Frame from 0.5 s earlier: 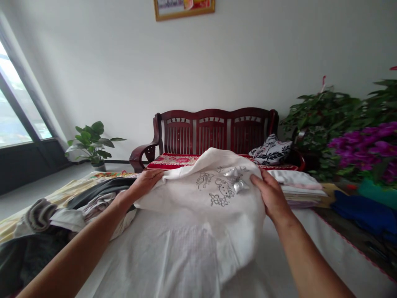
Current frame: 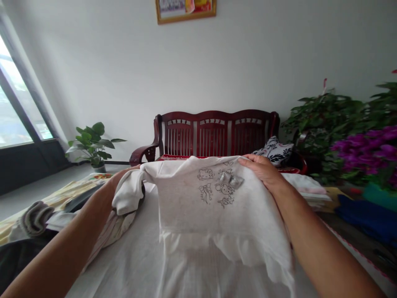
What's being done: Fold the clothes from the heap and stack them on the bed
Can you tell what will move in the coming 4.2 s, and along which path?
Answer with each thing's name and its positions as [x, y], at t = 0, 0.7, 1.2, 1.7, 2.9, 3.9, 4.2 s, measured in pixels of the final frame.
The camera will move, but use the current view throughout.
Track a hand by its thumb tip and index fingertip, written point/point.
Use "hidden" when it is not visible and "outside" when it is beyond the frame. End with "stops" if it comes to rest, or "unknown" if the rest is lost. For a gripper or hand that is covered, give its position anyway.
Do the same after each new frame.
white ruffled top with bow: [214, 203] [196, 218] [197, 212] [196, 213] [206, 214] [202, 217] [194, 217]
left hand: [144, 165]/[144, 167] [151, 218]/[155, 203] [155, 225]/[161, 217] [160, 221]/[164, 209] [170, 195]/[175, 189] [215, 248]/[221, 229] [213, 248]/[219, 230]
right hand: [237, 159]/[236, 160] [241, 213]/[241, 208] [256, 185]/[252, 181] [230, 218]/[227, 212] [254, 183]/[257, 182] [257, 179]/[252, 179] [212, 205]/[208, 189]

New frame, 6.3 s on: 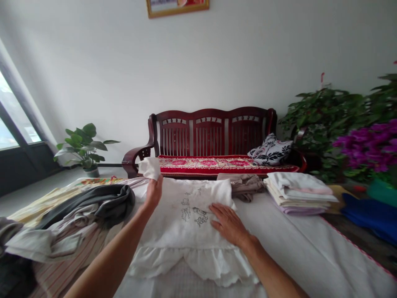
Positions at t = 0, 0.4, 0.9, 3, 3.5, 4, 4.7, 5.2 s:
white ruffled top with bow: [189, 225] [199, 229] [202, 229] [195, 228] [197, 226] [181, 223] [182, 226] [175, 223]
left hand: [161, 176]/[161, 173] [199, 213]/[200, 196] [202, 185]/[203, 180] [160, 237]/[160, 229] [160, 237]/[159, 226] [158, 239]/[160, 225] [156, 241]/[162, 238] [153, 224]/[158, 240]
right hand: [214, 220]/[209, 207] [214, 220]/[210, 208] [222, 214]/[215, 199] [226, 214]/[227, 222] [220, 194]/[220, 195] [169, 190]/[172, 182] [197, 235]/[189, 220] [157, 242]/[150, 238]

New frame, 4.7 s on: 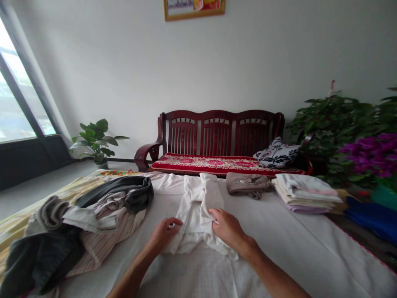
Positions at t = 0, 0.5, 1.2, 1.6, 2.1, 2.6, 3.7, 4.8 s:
white ruffled top with bow: [200, 215] [195, 212] [196, 217] [191, 218] [192, 220] [192, 220] [206, 210] [205, 197]
left hand: [177, 227]/[181, 225] [177, 212]/[179, 226] [182, 220]/[185, 223] [173, 224]/[173, 232] [166, 230]/[173, 220] [172, 223]/[173, 226] [197, 208]/[198, 200] [197, 203]/[194, 192]
right hand: [214, 223]/[206, 211] [181, 226]/[175, 222] [200, 189]/[195, 191] [187, 183]/[184, 184] [190, 187]/[189, 184] [197, 184]/[198, 186] [217, 217]/[209, 206] [213, 196]/[211, 190]

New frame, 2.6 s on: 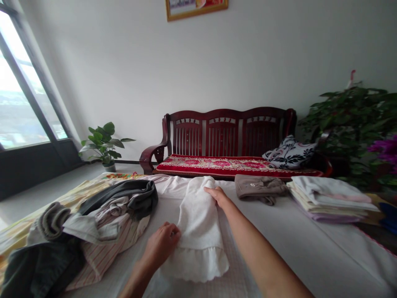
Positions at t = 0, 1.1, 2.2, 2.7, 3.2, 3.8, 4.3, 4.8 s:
white ruffled top with bow: [198, 228] [229, 223] [218, 201] [231, 199] [252, 205] [369, 157] [356, 183] [359, 186]
left hand: [177, 231]/[178, 235] [204, 217]/[205, 207] [203, 208]/[200, 196] [214, 195]/[213, 196] [217, 198]/[219, 198] [214, 230]/[214, 225] [216, 233]/[218, 232] [213, 233]/[219, 233]
right hand: [204, 188]/[205, 190] [228, 228]/[218, 215] [221, 201]/[218, 194] [229, 200]/[229, 191] [240, 198]/[232, 197] [352, 167]/[357, 161] [354, 183]/[361, 179] [327, 183]/[325, 179]

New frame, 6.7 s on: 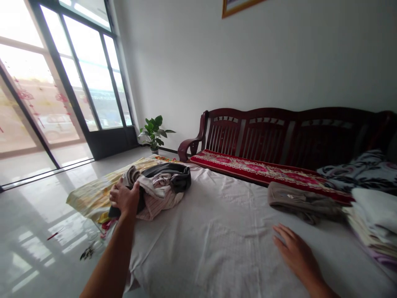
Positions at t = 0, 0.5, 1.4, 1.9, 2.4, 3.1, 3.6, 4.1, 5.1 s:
grey leggings with cream cuffs: [124, 205] [132, 191] [181, 199] [250, 218] [261, 233] [248, 221] [245, 219] [258, 228] [258, 237]
light beige garment with ribbed trim: [138, 179] [139, 167] [164, 178] stops
left hand: [137, 180]/[120, 179] [134, 165]/[131, 168] [179, 191]/[183, 185] [235, 229]/[234, 228] [256, 225]/[262, 206] [205, 206]/[202, 193] [206, 204]/[203, 198] [196, 193]/[196, 191] [193, 191]/[199, 185]
right hand: [276, 235]/[272, 227] [276, 236]/[272, 228] [276, 236]/[271, 227] [288, 227]/[277, 219] [272, 233]/[267, 217] [310, 246]/[308, 228] [293, 232]/[301, 225] [361, 260]/[363, 248] [318, 241]/[307, 228]

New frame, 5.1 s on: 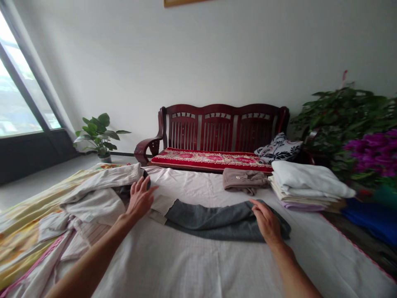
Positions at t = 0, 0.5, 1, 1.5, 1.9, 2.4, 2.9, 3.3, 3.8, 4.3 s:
left hand: [151, 197]/[158, 188] [160, 209]/[164, 207] [156, 213]/[162, 205] [160, 182]/[159, 186] [161, 196]/[160, 195] [163, 197]/[161, 192] [159, 198]/[158, 201] [161, 191]/[162, 188] [164, 185]/[162, 184] [159, 185]/[157, 187]
right hand: [256, 208]/[249, 200] [259, 208]/[260, 210] [264, 202]/[264, 203] [268, 199]/[270, 198] [259, 206]/[255, 199] [269, 205]/[268, 201] [272, 210]/[271, 203] [273, 203]/[273, 199] [267, 203]/[268, 197] [276, 204]/[278, 199]

